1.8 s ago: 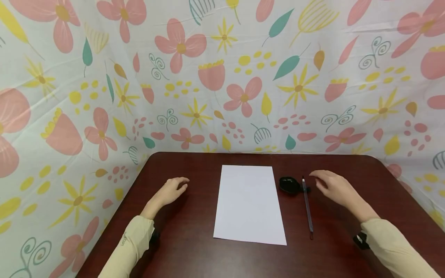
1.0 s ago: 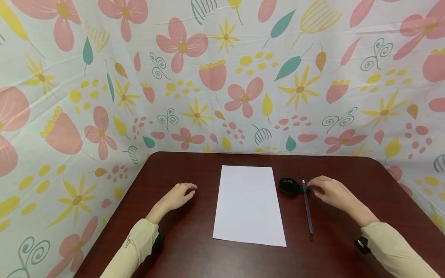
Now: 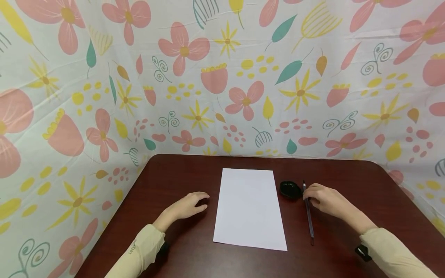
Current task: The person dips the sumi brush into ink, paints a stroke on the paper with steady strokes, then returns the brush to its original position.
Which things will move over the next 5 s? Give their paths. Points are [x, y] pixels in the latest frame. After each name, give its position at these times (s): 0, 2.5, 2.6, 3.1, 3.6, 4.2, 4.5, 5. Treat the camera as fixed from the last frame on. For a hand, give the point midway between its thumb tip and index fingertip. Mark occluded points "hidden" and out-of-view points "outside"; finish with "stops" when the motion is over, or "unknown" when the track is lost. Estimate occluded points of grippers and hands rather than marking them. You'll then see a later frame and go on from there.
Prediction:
dark-handled sumi brush: [308, 211] [306, 208] [306, 206] [300, 198] [301, 190] [306, 182] [303, 177] [310, 168]
left hand: [215, 202] [230, 208] [230, 209] unknown
right hand: [315, 200] [312, 203] [312, 203] [309, 195] [307, 189] [309, 182] [310, 178] [313, 174]

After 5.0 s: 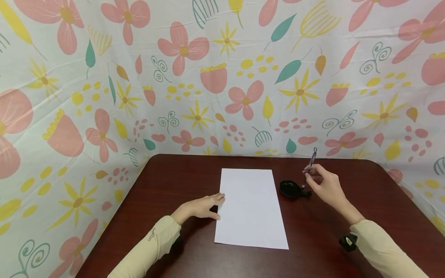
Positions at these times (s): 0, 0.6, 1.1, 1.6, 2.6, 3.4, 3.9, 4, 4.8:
dark-handled sumi brush: [310, 167] [312, 166] [311, 166] [311, 164] [309, 160] [305, 155] [298, 155] [297, 155] [288, 157]
right hand: [313, 173] [313, 171] [311, 173] [311, 171] [312, 165] [307, 159] [301, 158] [299, 158] [291, 160]

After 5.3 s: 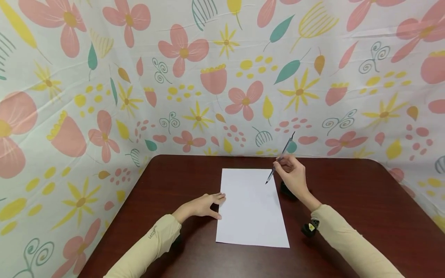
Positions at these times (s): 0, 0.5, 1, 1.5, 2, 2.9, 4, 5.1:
dark-handled sumi brush: [280, 158] [272, 163] [269, 163] [266, 165] [262, 166] [256, 169] [252, 172] [249, 174]
right hand: [284, 163] [276, 167] [273, 167] [270, 168] [265, 170] [260, 174] [256, 176] [252, 178]

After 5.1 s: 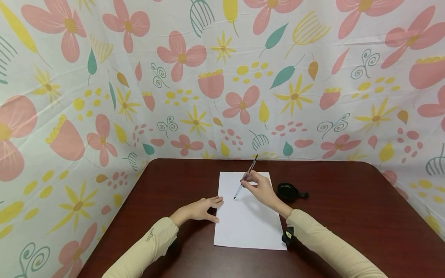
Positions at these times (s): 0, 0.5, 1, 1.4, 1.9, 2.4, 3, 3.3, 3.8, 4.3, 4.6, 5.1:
dark-handled sumi brush: [246, 177] [247, 178] [249, 178] [254, 176] [260, 174] [266, 173] [275, 165] [278, 165] [279, 167] [279, 172] [279, 176] [281, 181]
right hand: [250, 181] [250, 183] [252, 182] [257, 181] [264, 179] [270, 177] [278, 169] [281, 169] [282, 170] [280, 173] [282, 176] [286, 180]

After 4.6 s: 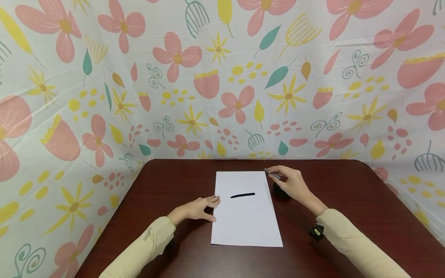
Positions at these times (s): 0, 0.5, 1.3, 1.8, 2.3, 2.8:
dark-handled sumi brush: [274, 175] [276, 179] [284, 183] [288, 186] [291, 186] [296, 188]
right hand: [277, 174] [281, 178] [290, 181] [293, 185] [296, 185] [300, 186]

